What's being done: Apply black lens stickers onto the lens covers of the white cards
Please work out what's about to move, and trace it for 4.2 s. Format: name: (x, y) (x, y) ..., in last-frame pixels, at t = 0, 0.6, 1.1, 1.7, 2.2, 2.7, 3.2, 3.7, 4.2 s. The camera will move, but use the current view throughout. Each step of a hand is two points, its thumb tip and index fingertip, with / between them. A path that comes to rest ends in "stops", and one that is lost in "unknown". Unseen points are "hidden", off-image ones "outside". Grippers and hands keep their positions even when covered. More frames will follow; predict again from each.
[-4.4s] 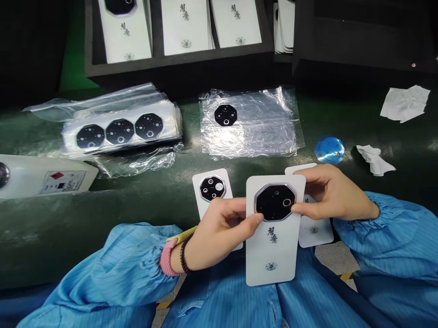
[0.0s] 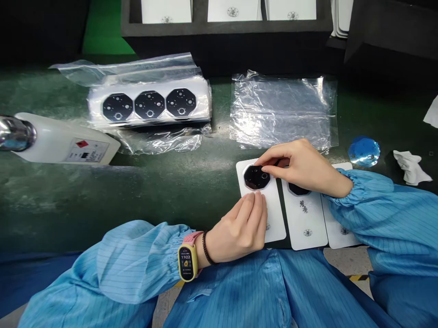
left hand: (260, 213)/(266, 199) (262, 210)/(264, 199) (262, 209)/(265, 198) (262, 208)/(264, 197) (262, 209)/(264, 197) (264, 209)/(264, 198) (265, 209)/(263, 200) (263, 203)/(261, 206) (263, 204)/(261, 207)

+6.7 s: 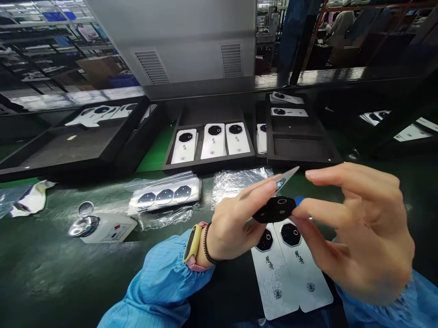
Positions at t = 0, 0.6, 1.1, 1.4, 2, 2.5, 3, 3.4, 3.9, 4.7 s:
white card with octagonal lens cover: (275, 187) (262, 199) (265, 223) stops
black octagonal lens sticker: (274, 210) (275, 212) (284, 198) (277, 199) (275, 200) stops
left hand: (265, 204)/(277, 178) (274, 205)/(276, 159) (281, 217)/(284, 164) (284, 222)/(287, 169) (285, 218)/(289, 170) (285, 217)/(290, 171) (286, 217)/(288, 170) (285, 217)/(289, 170) stops
right hand: (301, 201)/(289, 216) (301, 192)/(291, 213) (295, 183)/(294, 171) (289, 184)/(283, 180) (286, 183)/(286, 187) (287, 181)/(291, 185) (286, 185)/(285, 185) (289, 183)/(287, 185) (287, 185)/(288, 183) (289, 180)/(285, 187)

